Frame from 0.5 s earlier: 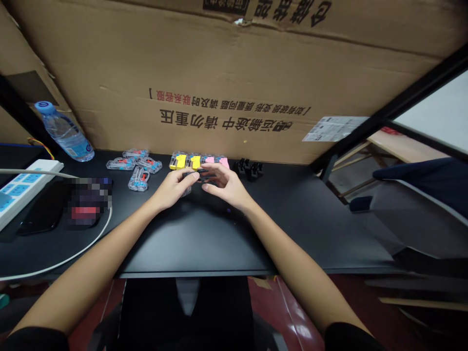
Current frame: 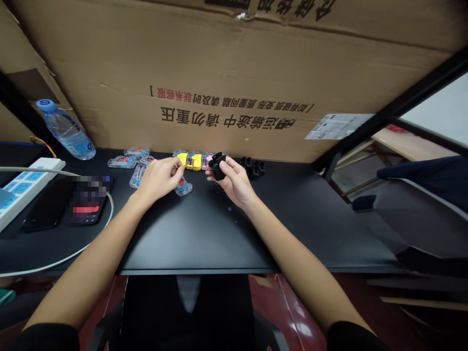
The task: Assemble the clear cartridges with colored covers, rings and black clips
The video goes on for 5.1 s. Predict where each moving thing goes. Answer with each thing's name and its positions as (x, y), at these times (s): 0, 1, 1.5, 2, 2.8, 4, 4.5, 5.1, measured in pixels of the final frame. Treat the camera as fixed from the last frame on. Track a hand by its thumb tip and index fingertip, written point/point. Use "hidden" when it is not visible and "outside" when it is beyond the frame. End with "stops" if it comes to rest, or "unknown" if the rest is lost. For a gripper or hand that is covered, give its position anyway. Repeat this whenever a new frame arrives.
black plastic clip: (217, 166) (219, 174) (207, 174) (208, 175) (210, 161) (202, 165) (194, 158) (189, 157)
clear cartridge: (184, 188) (190, 169) (193, 173) (194, 172) (200, 158) (196, 160) (185, 156) (179, 155)
left hand: (184, 169)/(181, 174) (196, 169)/(194, 171) (202, 173)/(200, 173) (203, 174)/(199, 174) (199, 173)/(194, 175) (200, 177)/(196, 185) (195, 170)/(192, 179) (188, 167)/(186, 177)
right hand: (218, 162)/(213, 161) (205, 169)/(205, 166) (201, 172)/(199, 168) (201, 174)/(196, 172) (211, 164)/(209, 171) (203, 171)/(200, 178) (224, 163)/(220, 160) (212, 169)/(206, 166)

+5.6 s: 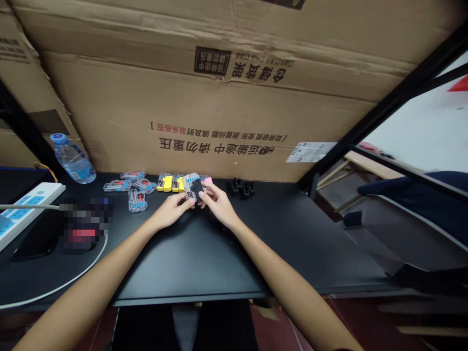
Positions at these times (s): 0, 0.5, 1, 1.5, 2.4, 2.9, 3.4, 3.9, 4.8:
black plastic clip: (197, 188) (228, 180) (222, 182) stops
clear cartridge: (192, 185) (223, 178) (218, 181) stops
clear cartridge: (137, 200) (137, 200) (137, 200) (137, 208) (136, 220) (138, 230) (146, 228) (151, 233) (185, 204)
clear cartridge: (145, 185) (145, 185) (145, 185) (146, 192) (148, 199) (158, 207) (160, 205) (152, 198) (152, 198)
clear cartridge: (132, 176) (132, 176) (132, 176) (130, 176) (135, 177) (142, 179) (146, 179) (150, 180) (150, 180)
clear cartridge: (117, 185) (117, 185) (117, 185) (117, 185) (117, 185) (126, 189) (129, 188) stops
left hand: (196, 199)/(194, 206) (192, 199)/(192, 204) (184, 198)/(185, 203) (151, 183)/(149, 174) (147, 185)/(144, 176) (158, 191)/(152, 176) (163, 178)/(162, 170) (186, 211)/(174, 220) (185, 206)/(188, 208)
right hand: (199, 193)/(197, 183) (225, 179)/(228, 177) (221, 183)/(222, 180) (221, 185)/(221, 181) (223, 184)/(220, 184) (222, 185)/(219, 185) (223, 184)/(220, 184) (222, 184)/(218, 185) (234, 183)/(229, 182)

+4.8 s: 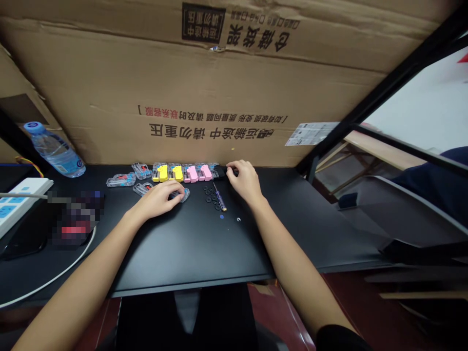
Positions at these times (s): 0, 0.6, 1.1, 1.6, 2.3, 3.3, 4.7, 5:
black plastic clip: (234, 172) (234, 173) (199, 182) (183, 185) (187, 187) (184, 197) (186, 189) (185, 188)
small black ring: hidden hidden hidden hidden (203, 195) (198, 193) (193, 190) hidden
left hand: (180, 195)/(183, 198) (181, 193)/(182, 196) (190, 188)/(190, 177) (186, 186)/(186, 176) (190, 191)/(189, 179) (190, 199)/(193, 196) (184, 192)/(190, 198) (188, 189)/(186, 185)
right hand: (230, 169)/(225, 168) (230, 173)/(227, 172) (203, 176)/(200, 174) (209, 188)/(210, 190) (203, 193)/(205, 194) (198, 191)/(199, 192) (192, 189)/(194, 193) (208, 171)/(208, 181)

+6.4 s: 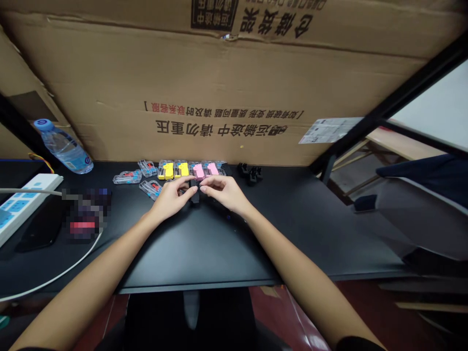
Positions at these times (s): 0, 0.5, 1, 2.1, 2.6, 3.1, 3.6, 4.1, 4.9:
black plastic clip: (195, 190) (195, 190) (196, 191) (197, 191) (195, 189) (204, 185) (219, 180) (215, 178) (206, 189)
left hand: (197, 188)/(197, 179) (198, 189)/(198, 179) (197, 190)/(199, 179) (196, 184)/(194, 191) (192, 180)/(190, 187) (193, 182)/(194, 183) (194, 201)/(197, 195) (197, 204)/(197, 195) (194, 179)/(195, 174)
right hand: (200, 189)/(202, 187) (199, 188)/(200, 187) (198, 188)/(199, 191) (195, 190)/(204, 194) (198, 193)/(199, 186) (201, 191)/(195, 174) (211, 182)/(208, 170) (206, 178)/(207, 169) (194, 188)/(194, 190)

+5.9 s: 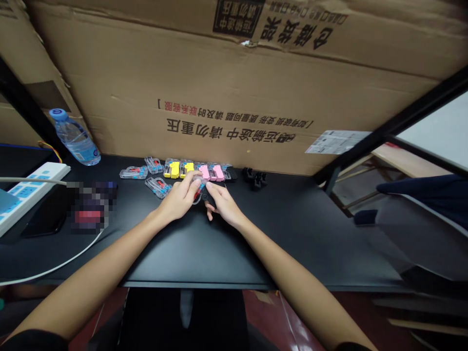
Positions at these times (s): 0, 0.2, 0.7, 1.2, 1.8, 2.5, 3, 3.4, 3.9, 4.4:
black plastic clip: (207, 196) (206, 197) (204, 197) (215, 187) (211, 198) (201, 202) (201, 201) (215, 176) (217, 174) (206, 178)
clear cartridge: (198, 189) (198, 190) (198, 190) (208, 180) (193, 191) (190, 199) (190, 198) (207, 170) (205, 172) (198, 173)
left hand: (199, 181)/(203, 176) (199, 181)/(203, 178) (200, 181)/(204, 180) (203, 182)/(203, 186) (191, 184)/(205, 179) (197, 188)/(208, 179) (195, 187)/(206, 178) (203, 181)/(199, 175) (205, 182)/(199, 185) (207, 187)/(198, 191)
right hand: (204, 183)/(200, 193) (202, 186)/(199, 195) (200, 187)/(194, 192) (208, 180)/(203, 180) (201, 201)/(198, 187) (206, 201)/(193, 199) (204, 201)/(193, 198) (218, 174)/(214, 175) (220, 172)/(217, 178) (213, 177)/(210, 182)

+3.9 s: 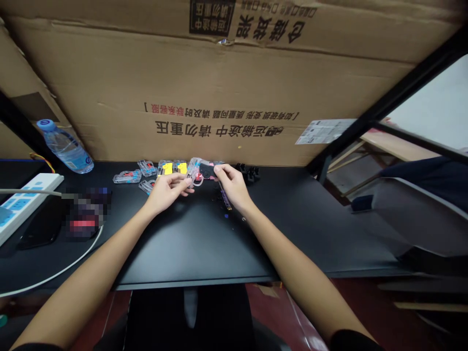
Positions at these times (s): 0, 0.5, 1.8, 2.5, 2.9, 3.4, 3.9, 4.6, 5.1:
black plastic clip: (207, 172) (197, 177) (218, 166) stops
clear cartridge: (195, 171) (188, 173) (209, 163) stops
clear cartridge: (148, 186) (148, 186) (148, 186) (180, 200) (180, 199) (180, 199) (180, 199) (188, 206) (185, 201)
clear cartridge: (148, 168) (148, 168) (148, 168) (148, 168) (140, 168) (149, 183) (159, 200) (152, 194) (152, 194)
clear cartridge: (127, 176) (127, 176) (127, 176) (127, 176) (115, 182) (123, 182) (133, 182) (146, 183) (146, 183)
left hand: (195, 181)/(191, 184) (199, 186)/(190, 191) (182, 189)/(183, 192) (176, 178)/(172, 188) (151, 177)/(150, 171) (152, 178)/(151, 183) (165, 176)/(163, 184) (190, 198)/(189, 202) (186, 192)/(186, 195)
right hand: (210, 169)/(209, 176) (203, 175)/(202, 181) (227, 169)/(218, 161) (216, 175)/(209, 173) (216, 175)/(210, 173) (216, 176)/(209, 174) (219, 172)/(213, 171) (253, 164)/(250, 162) (238, 173)/(239, 174)

